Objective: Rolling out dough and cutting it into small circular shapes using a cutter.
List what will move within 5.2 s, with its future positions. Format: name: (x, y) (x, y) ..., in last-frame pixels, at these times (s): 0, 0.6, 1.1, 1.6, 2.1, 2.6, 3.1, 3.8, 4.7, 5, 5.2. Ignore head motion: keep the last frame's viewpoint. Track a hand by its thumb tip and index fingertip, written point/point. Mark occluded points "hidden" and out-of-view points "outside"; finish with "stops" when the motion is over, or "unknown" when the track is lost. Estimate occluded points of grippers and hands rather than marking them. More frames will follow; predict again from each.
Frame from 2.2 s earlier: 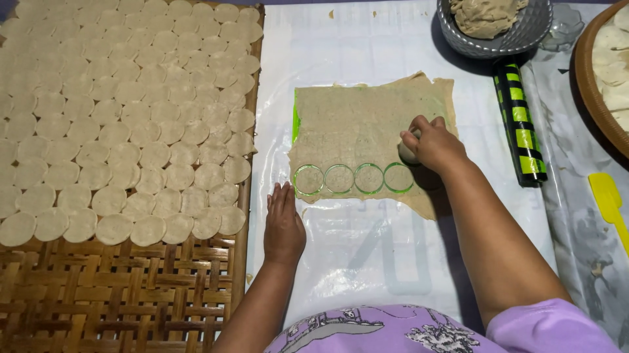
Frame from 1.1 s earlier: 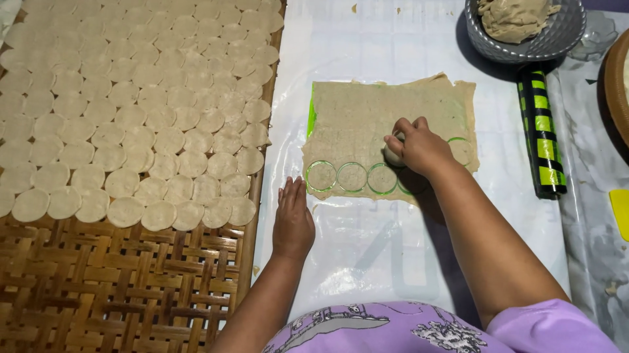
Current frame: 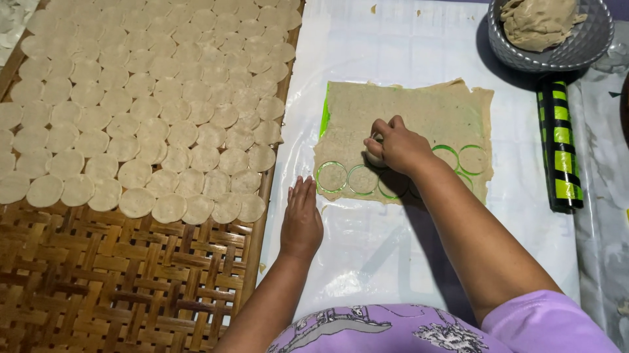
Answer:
clear round dough cutter: (376, 154) (343, 151) (343, 150) (342, 120) (338, 123) (373, 118) (371, 122) (405, 130) (439, 127) (437, 127) (435, 131)
right hand: (366, 143)/(375, 134) (333, 147)/(340, 137) (333, 148)/(342, 136) (330, 111)/(340, 105) (329, 112)/(338, 105) (364, 105)/(373, 100) (361, 117)/(371, 110) (398, 118)/(406, 114) (432, 114)/(441, 110) stops

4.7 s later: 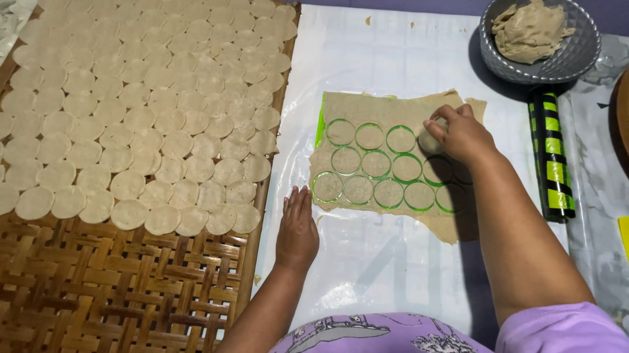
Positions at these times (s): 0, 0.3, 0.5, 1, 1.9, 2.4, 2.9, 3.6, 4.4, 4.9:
clear round dough cutter: (432, 137) (431, 137) (429, 141) (465, 137) (490, 116) (466, 112) (469, 110) (438, 111) (411, 114) (410, 113)
right hand: (426, 125)/(434, 120) (426, 120)/(435, 118) (424, 125)/(432, 122) (464, 120)/(472, 118) (500, 94)/(506, 93) (468, 92)/(476, 91) (472, 87)/(482, 86) (440, 90)/(446, 91) (408, 97)/(414, 93) (406, 92)/(415, 90)

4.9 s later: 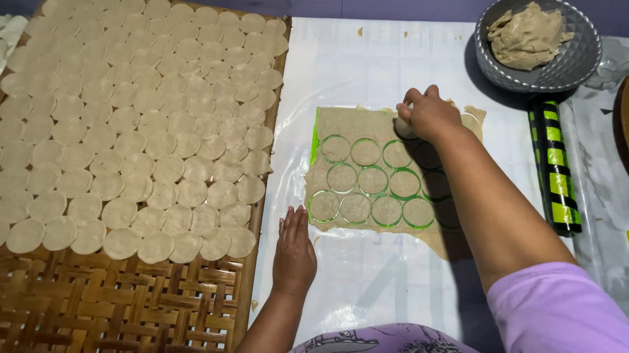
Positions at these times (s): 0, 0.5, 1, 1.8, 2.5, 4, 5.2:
clear round dough cutter: (405, 126) (378, 128) (377, 128) (344, 123) (369, 89) stops
clump of dough trimmings: hidden hidden hidden hidden (444, 87) (490, 132) (492, 142)
right hand: (399, 106)/(408, 103) (370, 112)/(378, 108) (368, 110)/(376, 107) (337, 110)/(344, 104) (443, 88)/(440, 81) (480, 135)/(492, 133) (492, 142)/(502, 139)

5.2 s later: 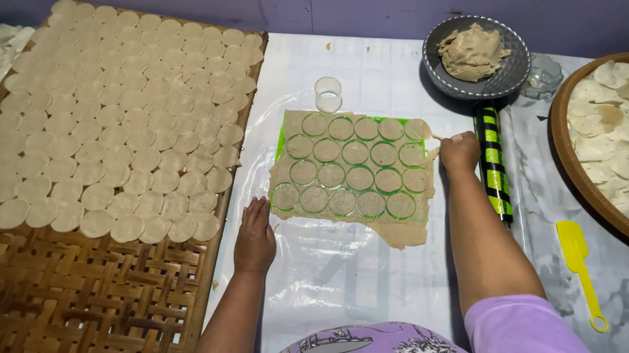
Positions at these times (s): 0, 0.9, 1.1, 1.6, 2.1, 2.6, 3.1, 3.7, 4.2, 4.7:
clump of dough trimmings: (448, 141) (442, 192) (439, 209) (433, 200) (415, 233) (373, 248) (358, 249) (347, 243) (293, 247) (302, 218)
right hand: (448, 141)/(457, 139) (434, 195)/(441, 191) (427, 214)/(439, 205) (424, 205)/(434, 196) (416, 242)/(424, 229) (379, 244)/(394, 225) (360, 225)/(373, 220) (353, 263)/(351, 246) (296, 264)/(299, 251) (302, 222)/(311, 221)

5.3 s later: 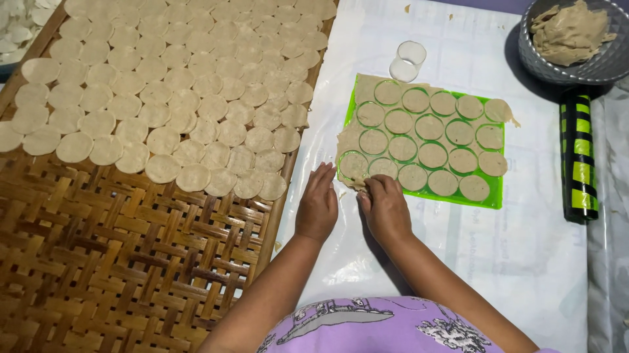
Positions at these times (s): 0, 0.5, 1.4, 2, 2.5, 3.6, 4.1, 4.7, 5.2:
clump of dough trimmings: (358, 183) (328, 178) (336, 121) (362, 70) (405, 61) (456, 63) (541, 147) (544, 152) (547, 156)
left hand: (330, 185)/(334, 169) (322, 183)/(319, 159) (324, 186)/(316, 163) (324, 188)/(317, 165) (324, 188)/(317, 166) (326, 187)/(318, 166) (328, 186)/(323, 167) stops
right hand: (360, 197)/(365, 180) (340, 184)/(333, 170) (341, 130)/(343, 121) (370, 76)/(367, 68) (399, 90)/(397, 83) (455, 80)/(459, 75) (547, 151)/(549, 148) (522, 136)/(524, 134) (490, 127)/(496, 129)

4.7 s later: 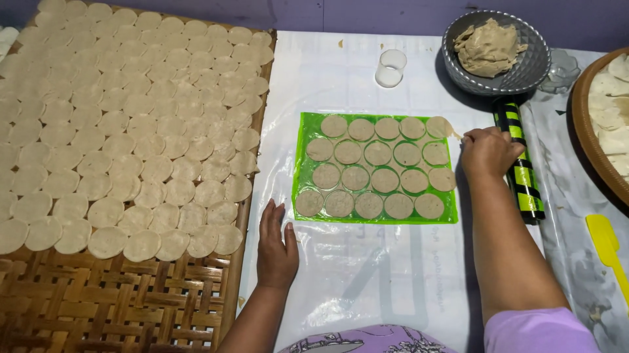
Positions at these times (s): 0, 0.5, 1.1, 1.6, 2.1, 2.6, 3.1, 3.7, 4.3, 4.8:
small pinch of dough bits: hidden hidden (438, 162) (423, 165) (409, 169) (404, 155) (400, 142) (384, 138) (374, 153) (371, 167)
right hand: (466, 141)/(468, 139) (436, 136)/(442, 138) (440, 158)/(442, 153) (425, 164)/(431, 163) (410, 167)/(413, 169) (399, 168)/(406, 167) (400, 137)/(408, 141) (386, 131)/(386, 130) (375, 153)/(378, 150) (375, 165)/(382, 166)

